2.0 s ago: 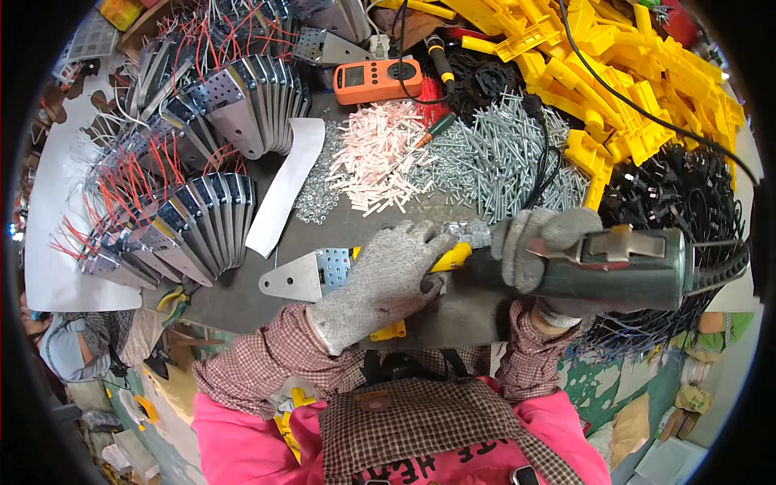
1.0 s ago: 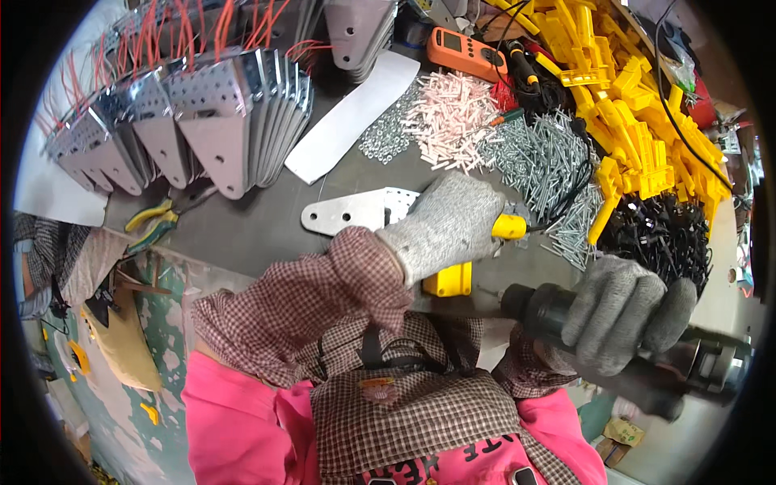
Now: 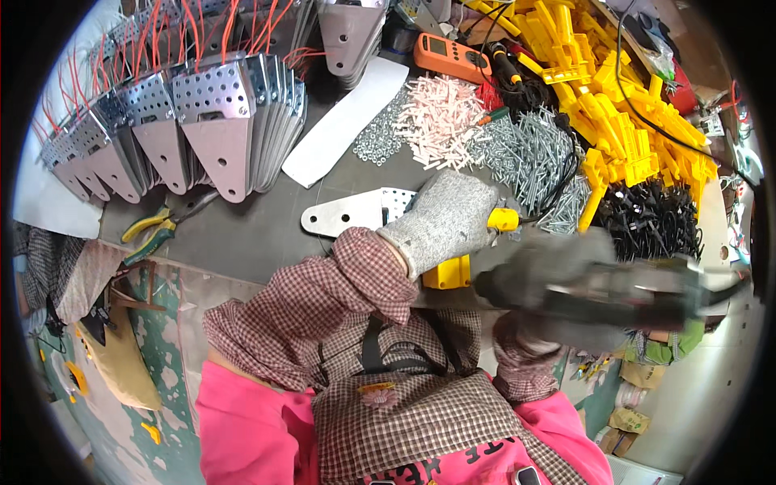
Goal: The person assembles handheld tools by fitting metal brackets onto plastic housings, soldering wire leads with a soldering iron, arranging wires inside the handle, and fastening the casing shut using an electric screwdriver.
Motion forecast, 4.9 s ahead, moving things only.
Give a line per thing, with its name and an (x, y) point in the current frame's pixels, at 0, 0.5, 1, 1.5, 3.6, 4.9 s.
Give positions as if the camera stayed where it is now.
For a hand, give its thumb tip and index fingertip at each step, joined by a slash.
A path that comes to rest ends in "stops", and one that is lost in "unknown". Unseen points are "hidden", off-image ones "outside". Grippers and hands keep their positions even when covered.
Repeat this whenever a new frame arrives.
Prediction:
dark green electric screwdriver: (594, 295) (589, 280) (589, 174) (530, 171) (546, 211) (551, 229)
assembled yellow tool with metal plate and cord: (439, 226) (430, 231) (446, 264) (444, 257) (431, 253) (412, 240)
left hand: (487, 241)/(478, 214) (488, 237)/(476, 200) (452, 256)/(436, 206) (448, 256)/(436, 211) (408, 251)/(403, 222) (342, 183)/(339, 162)
right hand: (628, 359)/(579, 279) (588, 351)/(528, 273) (584, 208)/(523, 164) (501, 215)/(470, 153) (594, 198)/(578, 185) (595, 224)/(582, 206)

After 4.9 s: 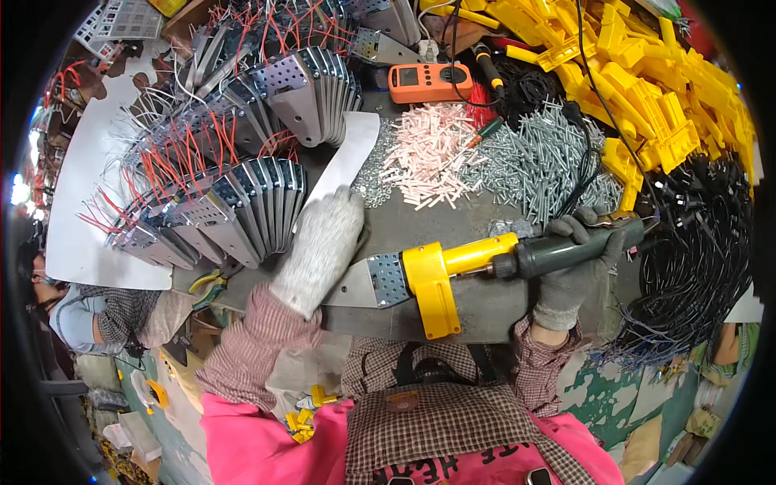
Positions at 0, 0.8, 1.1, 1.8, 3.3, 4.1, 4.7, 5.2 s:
dark green electric screwdriver: (570, 249) (565, 260) (550, 255) (567, 262) hidden (635, 288) stops
assembled yellow tool with metal plate and cord: (427, 273) (436, 275) (419, 275) (428, 269) (446, 251) (413, 267) stops
white sheet of green stickers: (343, 167) (343, 167) (343, 167) (343, 167) (343, 167) (350, 176) (383, 190) (371, 202)
left hand: (355, 229)/(348, 212) (411, 311)/(406, 291) (396, 306)/(387, 295) (406, 312)/(405, 290) (417, 272)/(420, 244) (337, 214)/(332, 188) (348, 237)/(342, 197) (347, 220)/(343, 194)
right hand: (623, 236)/(605, 216) (622, 247)/(598, 231) (608, 245)/(578, 229) (626, 249)/(604, 231) (466, 65)/(467, 66) (412, 158)/(419, 154) (375, 188)/(396, 177) (370, 218)/(362, 189)

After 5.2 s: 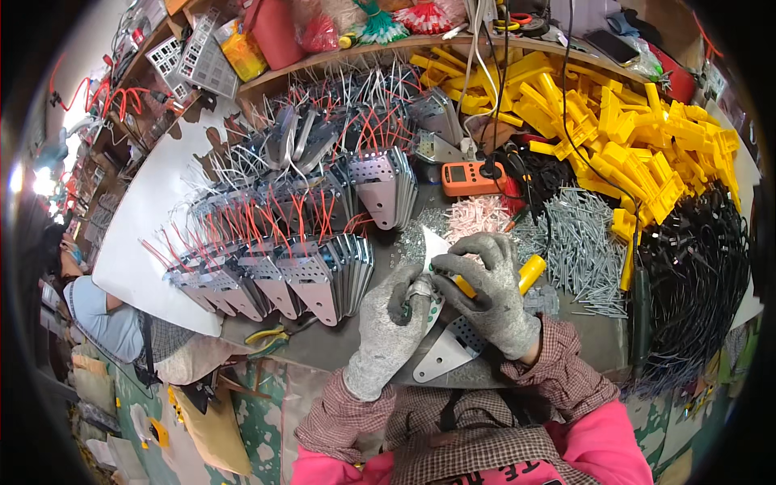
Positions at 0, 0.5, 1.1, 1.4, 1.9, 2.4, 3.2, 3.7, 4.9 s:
assembled yellow tool with metal plate and cord: (475, 318) (475, 318) (488, 301) (483, 325) (360, 426) outside hidden hidden hidden
white sheet of green stickers: (432, 276) (426, 248) (420, 292) stops
perforated metal bracket with red wires: (435, 148) (435, 148) (435, 148) (435, 148) hidden hidden hidden (495, 143) (489, 353)
left hand: (422, 288)/(417, 269) (400, 271)/(394, 246) (463, 367)/(455, 341) (464, 378)/(463, 348) (166, 409)/(178, 393) (330, 477)/(326, 474) (438, 151)/(435, 142) (485, 160)/(488, 150) (524, 368)/(538, 342)
right hand: (441, 286)/(439, 264) (452, 253)/(453, 243) (478, 165)/(471, 156) (484, 167)/(482, 157) (615, 205)/(600, 168) (556, 301)/(544, 286) (633, 394)/(623, 377) (588, 297)/(572, 286) (561, 194)/(561, 180)

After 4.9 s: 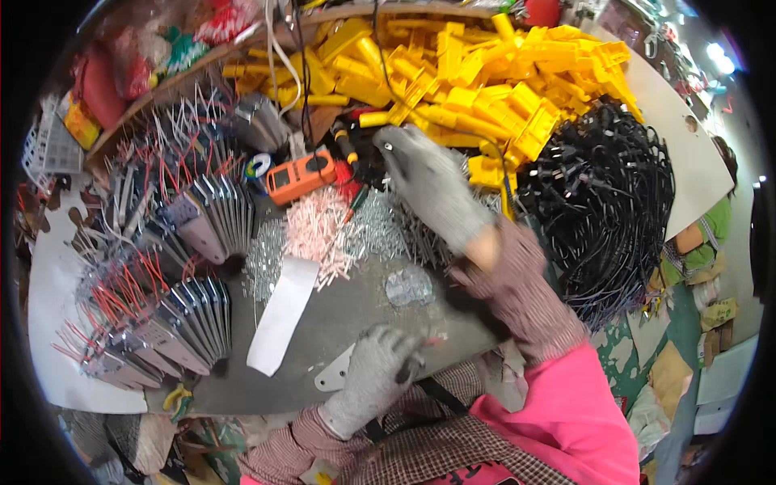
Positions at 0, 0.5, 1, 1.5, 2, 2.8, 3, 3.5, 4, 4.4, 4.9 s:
perforated metal bracket with red wires: (358, 364) (371, 356) (338, 366) (346, 356) (417, 370) (417, 370) (417, 370) (417, 370) (336, 362) stops
yellow plastic housing with handle: (491, 176) (491, 176) (531, 173) (435, 344) (435, 344) (451, 346) (452, 348) (446, 342) (440, 329) (412, 318) (387, 324)
black ring gasket: (390, 145) (423, 332) (410, 335) (398, 338) (386, 340) hidden hidden hidden (395, 347) hidden hidden
left hand: (421, 358)/(426, 328) (426, 353)/(416, 313) (398, 367)/(380, 330) (409, 387)/(409, 331) (360, 214)/(360, 202) (449, 323)/(455, 306) (454, 328)/(457, 314) (419, 360)/(434, 330) (400, 369)/(396, 308) (387, 374)/(364, 326) (392, 370)/(373, 328)
right hand: (403, 160)/(400, 144) (426, 335)/(426, 323) (547, 156)/(560, 127) (482, 284)/(470, 267) (475, 306)/(475, 295) (467, 362)/(454, 351) (468, 364)/(454, 356) (450, 372)/(438, 361) (471, 349)/(462, 334) (446, 336)/(436, 308) (422, 338)/(410, 306)

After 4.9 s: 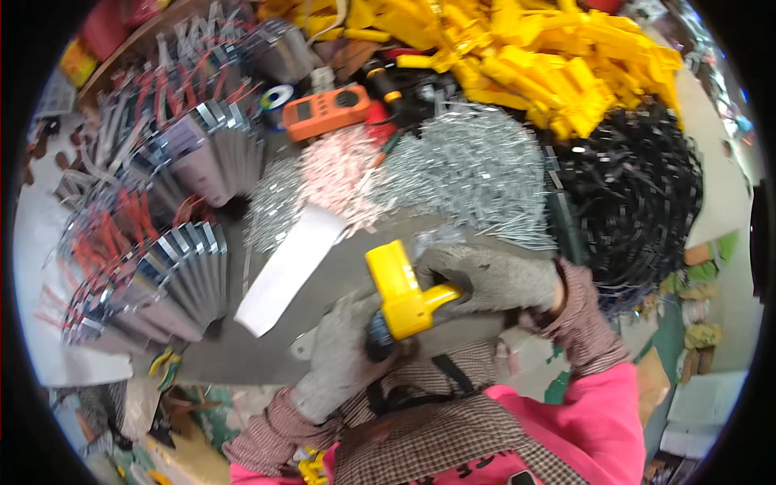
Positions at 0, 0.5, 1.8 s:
dark green electric screwdriver: (566, 228) (566, 228) (510, 251)
left hand: (403, 345)/(386, 297) (397, 348)/(379, 299) (252, 272)/(251, 258)
right hand: (443, 312)/(430, 274) (598, 236)/(614, 200) (553, 225)/(539, 190)

